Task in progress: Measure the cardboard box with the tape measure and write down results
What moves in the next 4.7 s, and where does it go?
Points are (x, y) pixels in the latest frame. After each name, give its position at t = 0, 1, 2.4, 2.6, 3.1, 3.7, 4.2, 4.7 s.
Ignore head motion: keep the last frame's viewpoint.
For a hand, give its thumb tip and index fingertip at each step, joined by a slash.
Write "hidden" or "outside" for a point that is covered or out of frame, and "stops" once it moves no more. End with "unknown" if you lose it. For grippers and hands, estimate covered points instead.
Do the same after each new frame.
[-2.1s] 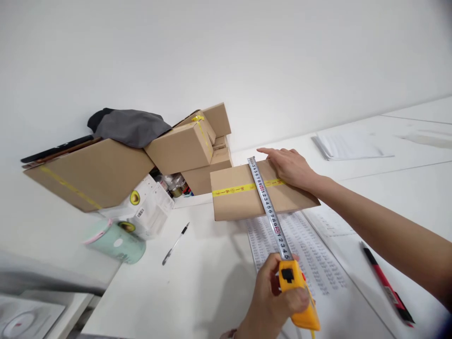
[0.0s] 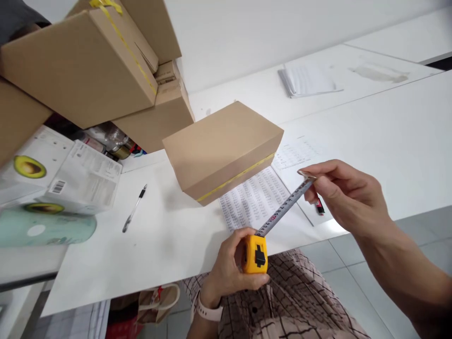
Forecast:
yellow tape measure: (256, 254) (243, 213) (237, 215) stops
red and black pen: (318, 203) (315, 191) (322, 203) (323, 203) stops
left hand: (269, 280)/(255, 234) (245, 217)/(245, 198) (294, 238)/(293, 218) stops
right hand: (313, 180)/(299, 174) (319, 186)/(310, 180) (286, 201)/(297, 211) (287, 201)/(298, 211) (287, 200)/(299, 211) (288, 199)/(300, 211) stops

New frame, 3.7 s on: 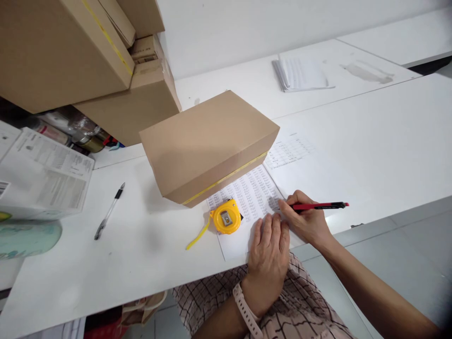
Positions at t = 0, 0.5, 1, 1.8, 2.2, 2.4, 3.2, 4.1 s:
brown cardboard box with yellow tape: (210, 147) (210, 147) (210, 147) (210, 147) (210, 147) (210, 147) (215, 154) (212, 157)
yellow tape measure: (227, 217) (227, 217) (227, 217) (230, 213) (253, 231) (242, 234) (124, 172) (239, 238)
red and black pen: (318, 205) (319, 206) (319, 205) (302, 195) (313, 199) stops
left hand: (284, 241)/(284, 221) (284, 240)/(283, 221) (283, 240)/(283, 221) (244, 226)/(236, 209) (275, 257)/(239, 207) (262, 263)/(224, 206) (92, 164)/(112, 168) (268, 304)/(245, 232)
right hand: (279, 200)/(290, 212) (280, 200)/(291, 211) (281, 199)/(293, 210) (316, 188)/(300, 177) (279, 218)/(258, 215) (292, 221)/(275, 211) (235, 105)/(234, 120) (204, 91)/(214, 105)

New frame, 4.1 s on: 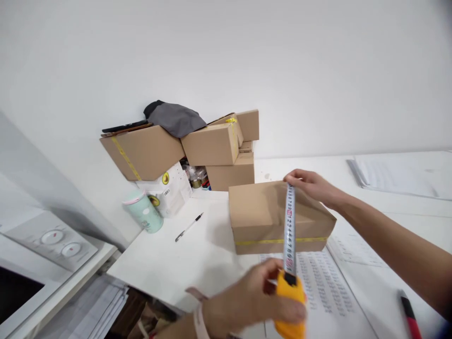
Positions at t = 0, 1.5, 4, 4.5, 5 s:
brown cardboard box with yellow tape: (278, 217) (291, 214) (276, 217) stops
yellow tape measure: (290, 303) (230, 230) outside (253, 209) (257, 206)
red and black pen: (410, 317) (410, 317) (410, 317) (409, 332) outside
left hand: (312, 319)/(299, 280) (236, 227)/(233, 216) outside/(305, 324) (270, 227)/(265, 196) (327, 304)/(332, 301)
right hand: (284, 178)/(288, 185) (316, 181)/(318, 186) outside (383, 298)/(388, 294) (399, 314)/(415, 315)

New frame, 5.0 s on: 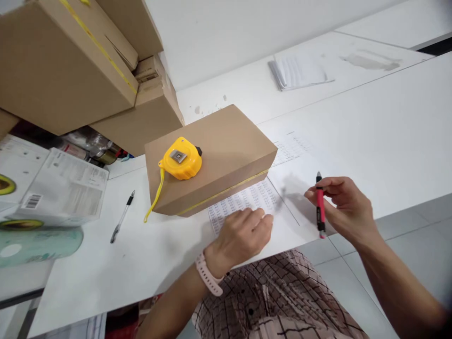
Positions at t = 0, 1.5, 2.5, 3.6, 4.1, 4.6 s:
red and black pen: (320, 204) (323, 207) (327, 205) (330, 204) (338, 204) (299, 182)
left hand: (264, 221)/(268, 216) (285, 239)/(282, 219) (283, 239)/(282, 219) (286, 240)/(283, 219) (284, 240)/(283, 219) (286, 245)/(282, 217)
right hand: (308, 194)/(315, 188) (277, 199)/(291, 210) (279, 196)/(293, 208) (281, 195)/(295, 207) (285, 192)/(297, 203) (311, 175)/(300, 165)

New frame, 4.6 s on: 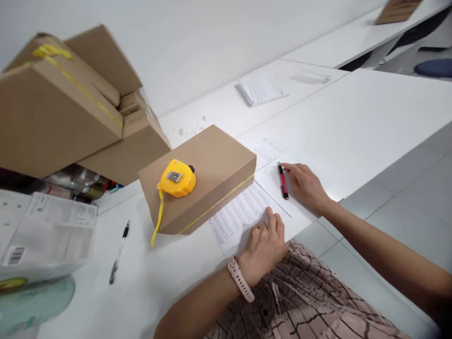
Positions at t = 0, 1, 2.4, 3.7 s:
left hand: (285, 240)/(276, 214) (224, 271)/(243, 251) (220, 281)/(241, 253) (221, 276)/(242, 253)
right hand: (290, 173)/(280, 166) (278, 172)/(275, 165) (284, 176)/(281, 164) (294, 184)/(289, 170)

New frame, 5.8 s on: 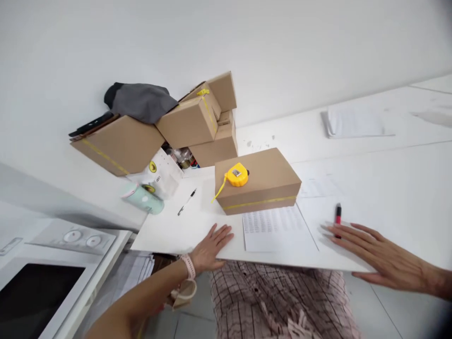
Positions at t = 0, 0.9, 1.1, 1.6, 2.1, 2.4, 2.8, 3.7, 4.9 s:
yellow tape measure: (237, 174) (237, 174) (244, 179) (274, 222) (211, 180) (206, 180) (208, 180) (207, 179) (270, 218)
left hand: (232, 264)/(233, 234) (224, 193)/(216, 181) (246, 191)/(233, 171) (273, 223)/(266, 199) (208, 174)/(211, 169) (203, 173)/(207, 172) (206, 172)/(210, 172) (205, 172)/(210, 171) (263, 210)/(273, 209)

